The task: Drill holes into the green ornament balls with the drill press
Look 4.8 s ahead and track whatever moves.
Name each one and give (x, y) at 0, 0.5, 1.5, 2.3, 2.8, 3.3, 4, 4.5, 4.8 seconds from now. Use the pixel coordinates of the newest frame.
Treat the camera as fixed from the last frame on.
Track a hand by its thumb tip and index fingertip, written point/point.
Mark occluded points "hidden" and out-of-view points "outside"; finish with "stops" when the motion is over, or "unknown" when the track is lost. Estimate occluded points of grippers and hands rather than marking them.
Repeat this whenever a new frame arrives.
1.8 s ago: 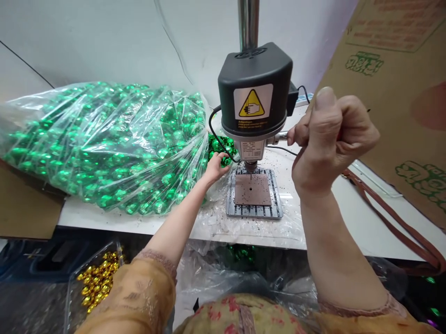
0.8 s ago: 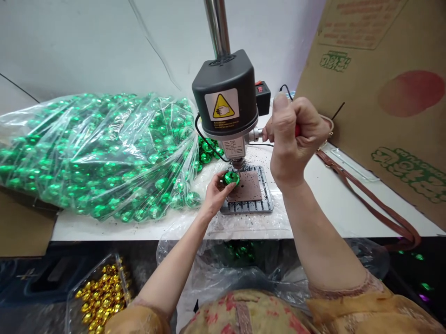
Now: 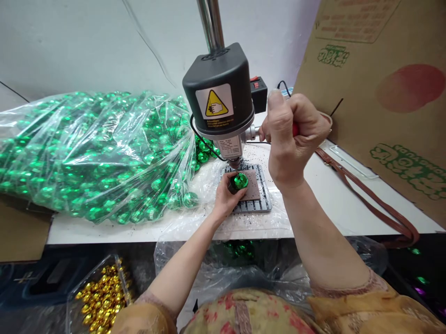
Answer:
drill press feed lever with red grip: (272, 131) (265, 143) (265, 149) (268, 125) (265, 130) (267, 127) (271, 129) stops
green ornament ball: (240, 181) (240, 182) (240, 181) (245, 217) hidden hidden hidden hidden hidden
green ornament ball: hidden hidden hidden hidden (201, 158) (200, 153) (233, 176) (237, 179) (240, 180)
left hand: (247, 188)/(238, 174) (247, 187)/(237, 174) (248, 187)/(237, 174) (253, 226)/(247, 209) (205, 162)/(205, 156) (202, 151)/(200, 147) (237, 179)/(232, 168) (242, 184)/(236, 170) (245, 187)/(238, 172)
right hand: (271, 93)/(279, 138) (276, 124)/(282, 157) (273, 150)/(279, 173) (271, 80)/(282, 123) (274, 86)/(283, 130) (271, 91)/(276, 133) (273, 94)/(278, 136) stops

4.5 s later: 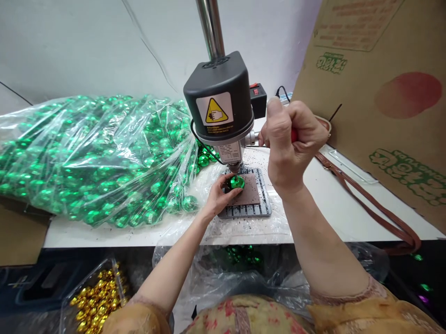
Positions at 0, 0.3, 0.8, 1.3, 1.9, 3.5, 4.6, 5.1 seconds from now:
drill press feed lever with red grip: (270, 137) (270, 137) (265, 148) (264, 153) (265, 153) (264, 134) (269, 134) (267, 138)
green ornament ball: hidden hidden hidden hidden hidden (203, 160) (237, 184) (240, 186)
left hand: (242, 188)/(236, 174) (245, 191)/(238, 176) (245, 192)/(238, 177) (246, 191)/(238, 177) (245, 192)/(237, 177) (207, 158)/(205, 153) (243, 190)/(236, 176) (246, 192)/(237, 178)
right hand: (272, 100)/(279, 143) (272, 101)/(279, 143) (276, 135)/(281, 165) (274, 148)/(283, 174) (269, 157)/(281, 181) (273, 95)/(279, 139) (271, 96)/(279, 137) (272, 103)/(280, 144)

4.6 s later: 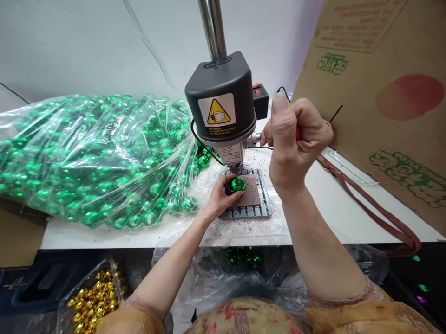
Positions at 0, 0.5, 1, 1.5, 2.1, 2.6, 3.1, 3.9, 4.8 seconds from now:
drill press feed lever with red grip: (272, 136) (270, 140) (265, 151) (264, 156) (266, 139) (266, 139) (264, 138) (270, 139) (265, 148)
green ornament ball: hidden hidden hidden hidden hidden hidden (205, 157) (233, 184) (241, 186)
left hand: (243, 191)/(236, 177) (246, 193)/(237, 178) (247, 193)/(239, 179) (247, 194)/(239, 179) (244, 193)/(234, 181) (241, 233)/(239, 219) (210, 163)/(209, 155) (236, 187)/(232, 176) (246, 192)/(239, 177)
right hand: (276, 98)/(282, 140) (276, 105)/(283, 146) (280, 134)/(286, 169) (275, 149)/(287, 178) (276, 100)/(288, 146) (278, 97)/(284, 140) (277, 101)/(282, 143) (277, 104)/(284, 146) (280, 126)/(283, 160)

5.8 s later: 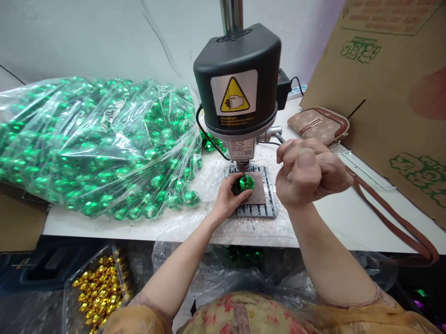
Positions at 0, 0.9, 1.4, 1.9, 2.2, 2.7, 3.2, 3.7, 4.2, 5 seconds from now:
drill press feed lever with red grip: (284, 150) (293, 134) (290, 134) (288, 136) (287, 140) (293, 140) (297, 139) (297, 139) stops
green ornament ball: (247, 184) (250, 237) hidden hidden hidden hidden hidden hidden hidden hidden
green ornament ball: hidden hidden hidden hidden (211, 159) (227, 186) (234, 178) (241, 178) (244, 180) (246, 183)
left hand: (251, 189)/(245, 174) (256, 243)/(250, 225) (218, 182)/(224, 181) unknown
right hand: (299, 151)/(304, 181) (317, 84)/(316, 140) (314, 90)/(313, 142) (313, 94)/(310, 147) (315, 100)/(312, 150) (316, 103)/(310, 148) (319, 105)/(311, 153) (317, 109)/(309, 155) (317, 109)/(309, 156) (312, 104)/(309, 153)

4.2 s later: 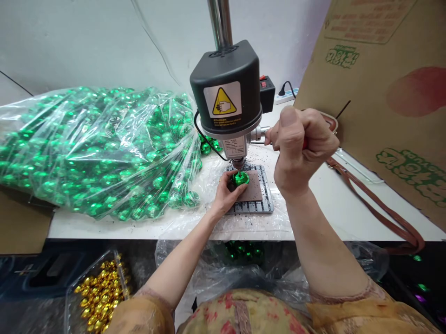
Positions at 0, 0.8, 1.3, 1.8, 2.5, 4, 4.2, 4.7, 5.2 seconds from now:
drill press feed lever with red grip: (276, 136) (275, 138) (271, 146) (271, 147) (271, 147) (271, 134) (273, 136) (280, 137) (280, 136)
green ornament ball: (206, 148) (206, 148) (206, 148) (206, 148) (206, 148) (203, 150) (212, 172) (237, 180) (242, 183)
left hand: (247, 183)/(237, 173) (250, 187)/(239, 175) (250, 187)/(239, 175) (250, 187)/(239, 176) (250, 187)/(239, 175) (208, 156)/(199, 149) (213, 171)/(207, 164) (240, 179)/(233, 170) (246, 187)/(238, 172)
right hand: (286, 111)/(288, 150) (283, 107)/(289, 148) (285, 127)/(289, 160) (283, 139)/(292, 168) (282, 136)/(292, 167) (284, 105)/(288, 147) stops

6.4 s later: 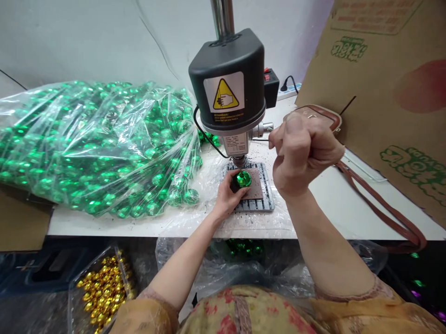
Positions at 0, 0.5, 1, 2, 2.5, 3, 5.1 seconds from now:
drill press feed lever with red grip: (277, 140) (275, 144) (274, 147) (279, 127) (273, 125) (277, 127) (299, 122)
left hand: (250, 186)/(241, 170) (250, 186)/(241, 171) (250, 186)/(241, 171) (242, 240)/(244, 229) unknown
right hand: (292, 119)/(291, 154) (286, 136)/(294, 166) (281, 148)/(291, 175) (293, 78)/(297, 127) (290, 82)/(294, 135) (291, 89)/(294, 139) (301, 90)/(280, 131)

